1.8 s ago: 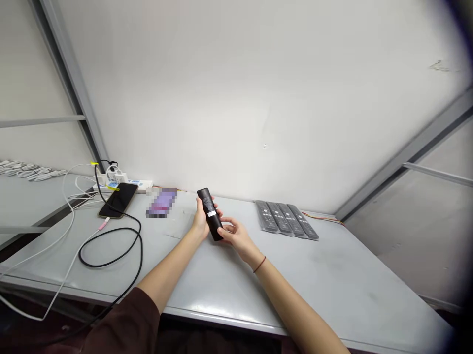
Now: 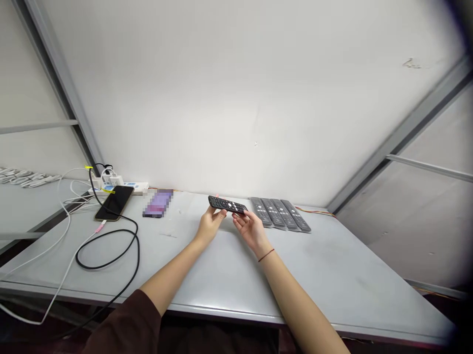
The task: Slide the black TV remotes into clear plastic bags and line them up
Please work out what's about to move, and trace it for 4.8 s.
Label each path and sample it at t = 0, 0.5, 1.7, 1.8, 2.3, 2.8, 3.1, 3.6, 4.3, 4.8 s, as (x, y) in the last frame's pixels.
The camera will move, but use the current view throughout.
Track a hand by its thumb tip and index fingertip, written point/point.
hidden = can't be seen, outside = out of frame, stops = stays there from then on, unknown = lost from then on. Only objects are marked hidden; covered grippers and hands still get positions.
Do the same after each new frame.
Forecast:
black TV remote: (228, 206) (222, 215) (217, 225) (217, 225) (218, 223) (219, 222) (219, 222) (213, 228) (223, 218) (203, 223)
clear plastic bag: (175, 219) (175, 219) (177, 190) (175, 190) (177, 188) (177, 187) (178, 187) (201, 202) (220, 206) (195, 208)
left hand: (225, 210)/(224, 202) (220, 205)/(222, 212) (177, 190)/(169, 190) (176, 189)/(169, 190) (182, 190)/(175, 189) (182, 190)/(174, 189) (183, 190)/(175, 189) (190, 194)/(201, 190) (214, 203)/(222, 211) (187, 200)/(198, 198)
right hand: (243, 210)/(243, 210) (217, 224)/(219, 222) (213, 231)/(217, 231) (213, 231)/(217, 231) (214, 230)/(218, 230) (215, 230)/(218, 229) (215, 229)/(218, 229) (213, 229)/(212, 229) (229, 213)/(222, 216) (214, 252)/(207, 221)

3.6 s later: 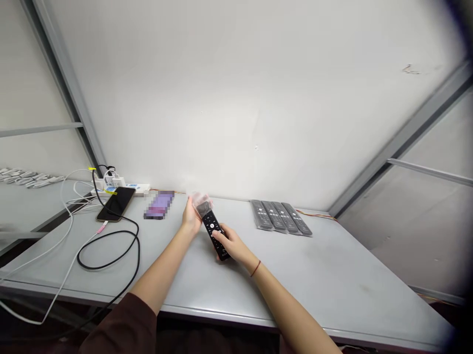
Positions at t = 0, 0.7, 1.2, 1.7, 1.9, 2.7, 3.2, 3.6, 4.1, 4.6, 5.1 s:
black TV remote: (214, 230) (224, 220) (203, 225) (215, 212) (216, 214) (209, 216) (202, 204) (209, 206) (213, 210) (223, 209) (269, 198)
clear plastic bag: (201, 205) (220, 209) (195, 210) (215, 212) (217, 217) (211, 223) (204, 213) (210, 213) (213, 213) (224, 209) (269, 198)
left hand: (191, 196)/(201, 193) (214, 206)/(222, 213) (188, 202)/(199, 200) (209, 210)/(220, 214) (203, 207)/(215, 209) (204, 205)/(214, 208) (204, 202)/(207, 198) (212, 205)/(213, 197) (215, 207)/(218, 203) (224, 217)/(226, 218) (246, 228)/(249, 223)
right hand: (213, 231)/(212, 231) (229, 215)/(222, 218) (213, 255)/(207, 223) (219, 230)/(217, 213) (219, 230)/(215, 219) (215, 234)/(211, 224) (219, 236)/(211, 232) (212, 242)/(204, 236) (214, 239)/(211, 239) (222, 224)/(215, 226) (275, 206)/(273, 207)

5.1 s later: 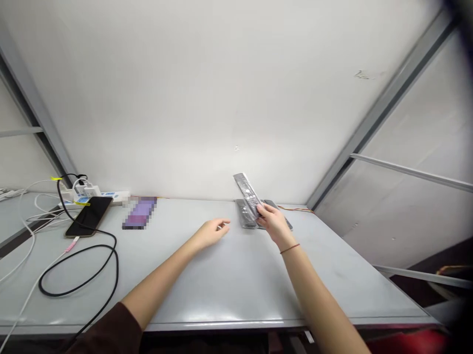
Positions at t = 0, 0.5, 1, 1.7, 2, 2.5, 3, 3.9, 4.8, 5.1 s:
black TV remote: (250, 198) (271, 207) (288, 215) stops
clear plastic bag: (250, 198) (271, 207) (288, 215) stops
black TV remote: (246, 214) (246, 214) (246, 214) (246, 214) (246, 214) (246, 214) (246, 214) hidden (192, 199) (191, 208)
clear plastic bag: (246, 214) (246, 214) (246, 214) (246, 214) (246, 214) (246, 214) (246, 214) hidden (192, 201) (190, 199)
left hand: (230, 229)/(233, 224) (285, 239)/(290, 227) (282, 232)/(287, 222) (201, 212)/(199, 217) (201, 214)/(200, 219) (200, 214)/(199, 219) (201, 216)/(200, 222) (204, 211)/(206, 221) (185, 190)/(192, 191) (181, 188)/(188, 187)

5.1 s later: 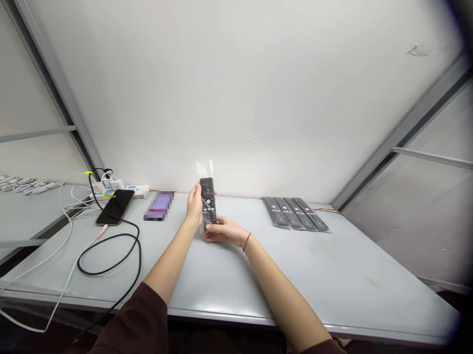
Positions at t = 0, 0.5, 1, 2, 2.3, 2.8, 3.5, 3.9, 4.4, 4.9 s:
black TV remote: (209, 204) (217, 217) (237, 224) (236, 222) (236, 222) (226, 214) (216, 203) (218, 201) (216, 197) (213, 216)
clear plastic bag: (208, 195) (207, 192) (194, 215) (192, 215) (191, 214) (186, 216) stops
black battery cover: hidden hidden hidden hidden hidden hidden (221, 217) (224, 214) (227, 223) (235, 224)
left hand: (199, 183)/(206, 183) (202, 185)/(207, 185) (190, 192)/(189, 188) (200, 202)/(201, 200) (199, 200)/(200, 197) (214, 196)/(224, 203) (215, 198)/(220, 202) (222, 202)/(224, 204) (218, 200)/(218, 198) (215, 213)/(211, 207)
right hand: (206, 227)/(205, 223) (208, 224)/(211, 222) (229, 228)/(232, 227) (228, 226)/(232, 226) (228, 226)/(233, 225) (225, 203)/(219, 217) (216, 209)/(218, 211) (221, 204)/(223, 212) (221, 211)/(224, 214) (230, 217)/(233, 218)

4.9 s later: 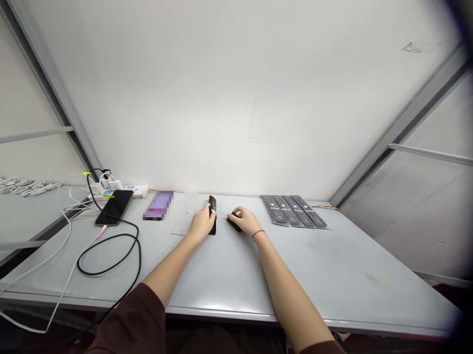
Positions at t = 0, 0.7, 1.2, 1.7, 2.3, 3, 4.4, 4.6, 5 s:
black TV remote: (212, 214) (207, 210) (200, 206) stops
black battery cover: (234, 222) (230, 222) (221, 221) (214, 226) (197, 227) stops
black TV remote: (273, 209) (273, 209) (273, 209) (273, 209) (273, 209) (272, 207) (211, 194) (207, 191) (202, 196)
clear plastic bag: (273, 209) (273, 209) (273, 209) (273, 209) (273, 209) (272, 207) (213, 202) (208, 196) (201, 194)
left hand: (214, 212)/(210, 205) (208, 226)/(208, 225) (203, 217)/(204, 217) (195, 206)/(197, 206) (192, 208)/(194, 204) (192, 208)/(194, 205) (210, 195)/(216, 197) (203, 192)/(213, 196) (194, 188)/(208, 194)
right hand: (229, 215)/(232, 216) (229, 221)/(228, 214) (219, 225)/(217, 219) (216, 234)/(210, 220) (197, 234)/(198, 224) (252, 206)/(256, 203) (210, 211)/(215, 204) (209, 212)/(214, 207) (201, 226)/(200, 226)

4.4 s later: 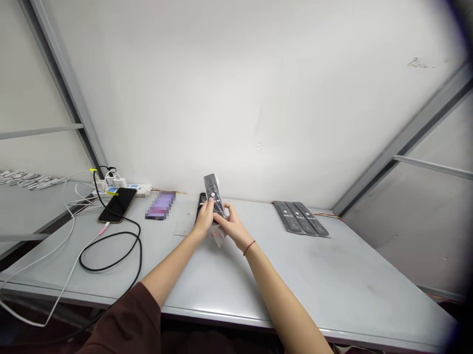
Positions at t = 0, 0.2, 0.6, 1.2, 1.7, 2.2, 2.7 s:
black TV remote: (214, 197) (211, 193) (206, 198) (212, 217) (226, 221) stops
clear plastic bag: (216, 205) (212, 198) (205, 196) (201, 189) (178, 187) (183, 212) (184, 215)
left hand: (213, 197)/(219, 200) (207, 194)/(216, 198) (198, 190)/(212, 196) (199, 191)/(205, 191) (180, 189)/(182, 189) (190, 208)/(186, 200) (190, 209)/(189, 201)
right hand: (213, 213)/(218, 206) (212, 214)/(216, 210) (204, 228)/(202, 228) (204, 227)/(208, 228) (220, 225)/(225, 224) (222, 221)/(225, 223) (222, 221)/(225, 223)

